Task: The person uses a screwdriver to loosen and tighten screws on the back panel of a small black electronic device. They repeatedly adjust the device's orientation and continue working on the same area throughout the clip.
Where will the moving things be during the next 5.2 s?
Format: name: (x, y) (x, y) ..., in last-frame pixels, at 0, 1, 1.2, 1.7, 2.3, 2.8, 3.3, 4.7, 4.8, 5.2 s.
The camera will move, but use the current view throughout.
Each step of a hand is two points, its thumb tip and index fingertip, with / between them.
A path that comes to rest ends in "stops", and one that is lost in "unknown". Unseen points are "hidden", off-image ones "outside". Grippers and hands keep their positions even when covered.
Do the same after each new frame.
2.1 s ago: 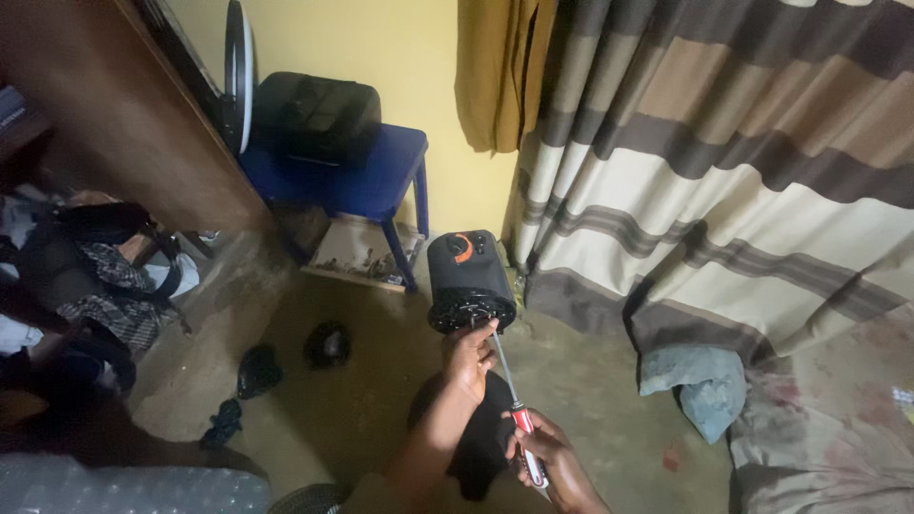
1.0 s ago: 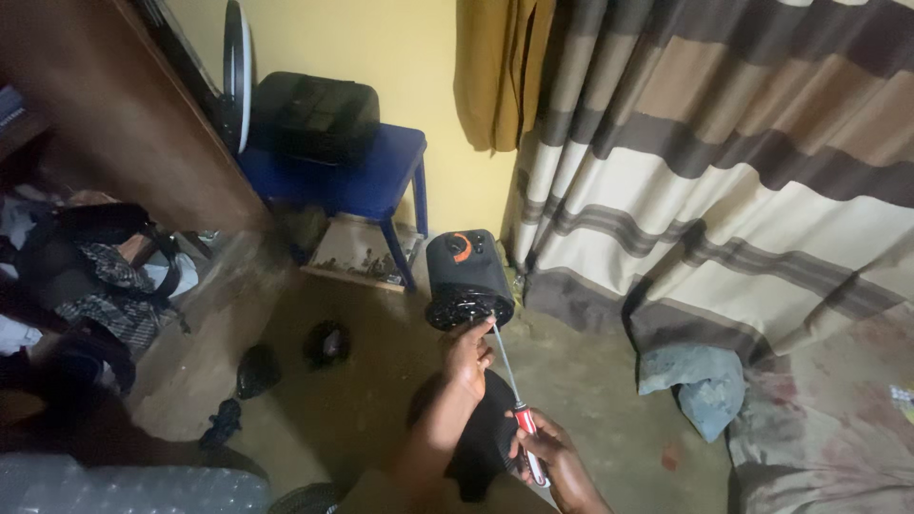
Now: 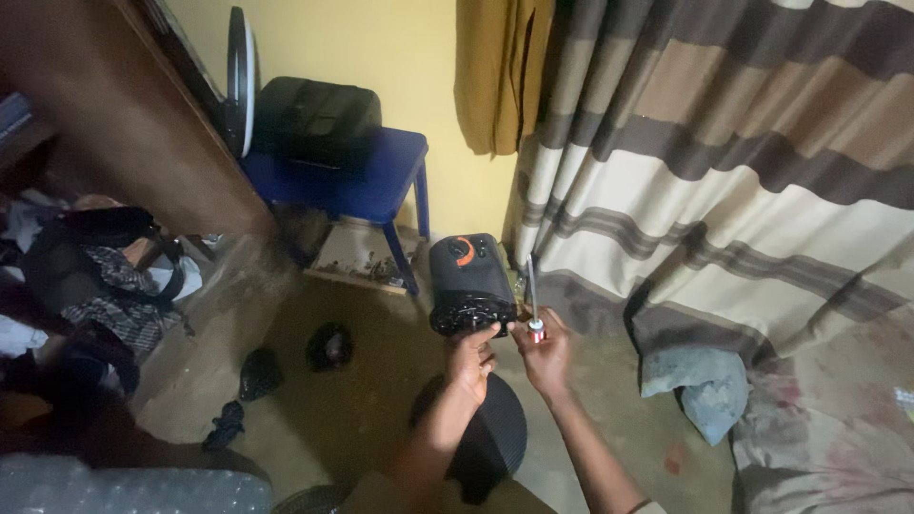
screwdriver with flag-patterned handle: (536, 320) (525, 324) (527, 324) (519, 322) (513, 325) (508, 328) (514, 333) (546, 420) (545, 422) (536, 424)
left hand: (496, 330)/(480, 334) (495, 322)/(499, 322) (499, 325)/(507, 322) (498, 327)/(501, 328) (501, 326)/(493, 331) (504, 332)/(494, 339) (506, 328)/(502, 331) (497, 334)/(499, 334) (497, 339)/(500, 336) (502, 333)/(490, 327)
right hand: (512, 323)/(522, 310) (502, 332)/(504, 323) (502, 333)/(502, 323) (509, 331)/(509, 328) (512, 334)/(519, 333) (511, 341)/(518, 332) (511, 340)/(521, 334) (538, 434)/(537, 405) (536, 433)/(533, 409) (537, 427)/(521, 417)

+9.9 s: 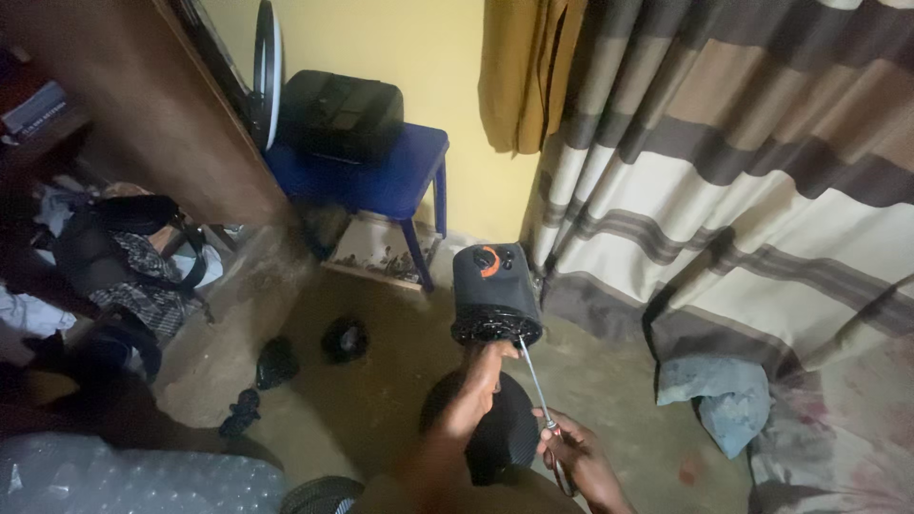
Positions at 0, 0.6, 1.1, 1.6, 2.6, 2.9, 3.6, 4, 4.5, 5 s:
screwdriver with flag-patterned handle: (551, 424) (550, 439) (558, 442) (555, 430) (548, 423) stops
left hand: (512, 351)/(511, 356) (502, 360)/(501, 364) (495, 347)/(478, 330) (488, 330)/(466, 314) (489, 330)/(470, 313) (487, 330)/(468, 314) (486, 332)/(467, 317) (487, 330)/(459, 331) (491, 340)/(498, 348) (498, 351)/(519, 343)
right hand: (546, 433)/(536, 413) (545, 449)/(535, 429) (554, 453)/(544, 430) (548, 436)/(538, 419) (543, 428)/(533, 412) stops

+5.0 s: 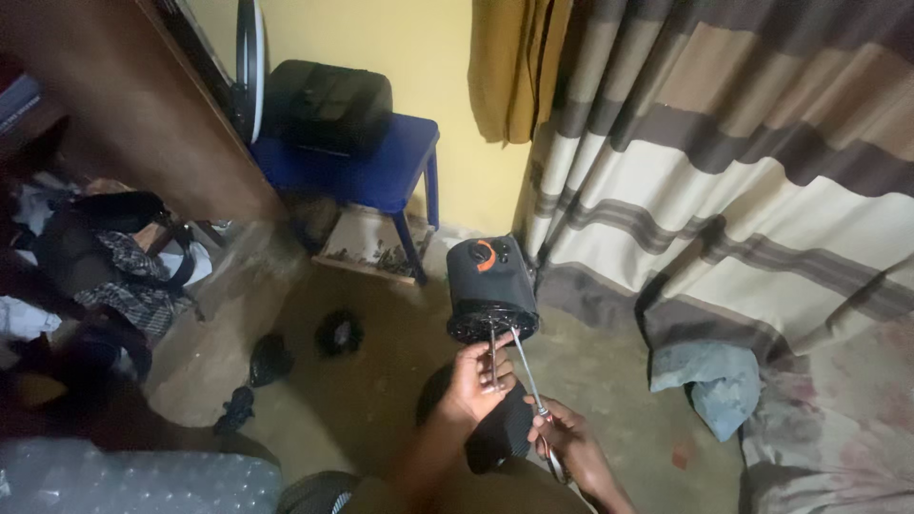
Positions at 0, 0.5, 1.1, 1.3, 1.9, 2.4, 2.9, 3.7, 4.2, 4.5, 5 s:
left hand: (494, 342)/(514, 334) (495, 341)/(513, 331) (498, 340)/(513, 333) (501, 335)/(515, 330) (507, 331)/(516, 329) (506, 327)/(516, 327) (505, 328)/(511, 330) (501, 326)/(516, 327) (499, 322)/(507, 324) stops
right hand: (536, 417)/(525, 400) (540, 418)/(536, 394) (542, 419)/(527, 407) (541, 420)/(529, 405) (545, 422)/(546, 397) (543, 418)/(536, 405) (538, 426)/(544, 413) (547, 413)/(520, 409) (524, 435)/(523, 410) (524, 444)/(534, 426) (534, 426)/(533, 422)

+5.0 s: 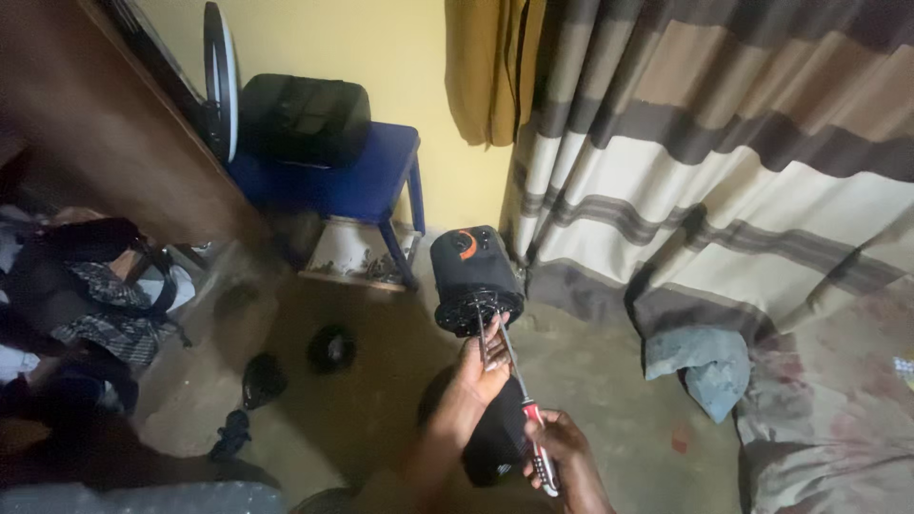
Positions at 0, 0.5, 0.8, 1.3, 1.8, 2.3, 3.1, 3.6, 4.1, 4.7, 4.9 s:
screwdriver with flag-patterned handle: (530, 407) (529, 399) (524, 398) (516, 402) (518, 398) (519, 397) (513, 394) stops
right hand: (532, 423)/(531, 419) (547, 417)/(528, 420) (516, 433)/(518, 428) (520, 428)/(512, 427) (525, 417)/(513, 420) (522, 417)/(514, 423) (531, 408)/(504, 428) (531, 407)/(503, 420) (528, 411)/(506, 420) (513, 421)/(516, 419) (524, 410)/(509, 416)

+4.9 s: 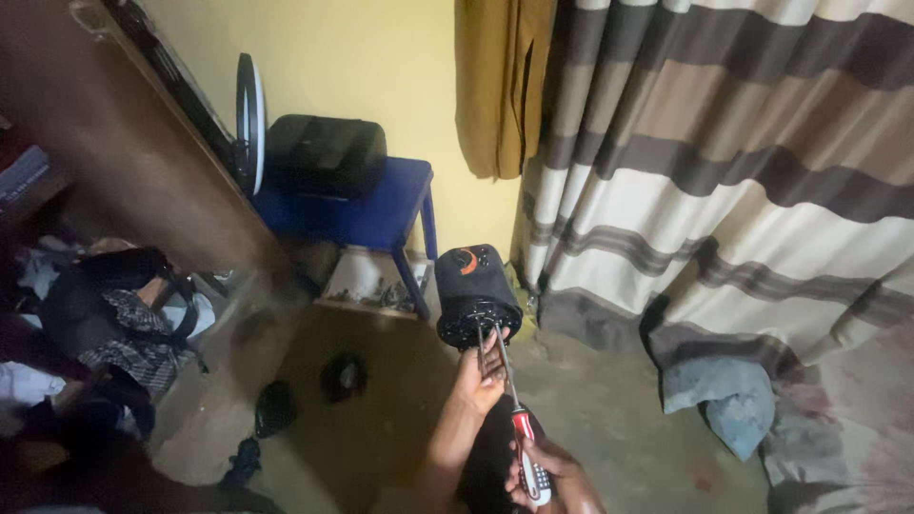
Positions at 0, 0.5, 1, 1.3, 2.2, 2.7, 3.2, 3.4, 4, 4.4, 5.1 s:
screwdriver with flag-patterned handle: (520, 414) (523, 419) (523, 416) (523, 421) (521, 434) (519, 426) (521, 425) (518, 429) (517, 425) (523, 419) (526, 420)
left hand: (489, 331)/(504, 335) (495, 337)/(505, 342) (483, 362)/(492, 362) (495, 364)/(495, 380) (496, 379)/(498, 394) (502, 392)/(524, 396) (498, 385)/(514, 387) (506, 388)/(514, 388) (493, 381)/(515, 388) (496, 355)/(498, 372) (499, 354)/(496, 368)
right hand: (528, 437)/(514, 443) (512, 457)/(522, 435) (521, 442)/(524, 449) (535, 432)/(526, 437) (524, 446)/(518, 454) (533, 430)/(504, 441) (519, 449)/(511, 450) (518, 440)/(510, 449) (521, 440)/(507, 451) (521, 441)/(530, 444) (529, 439)/(526, 440)

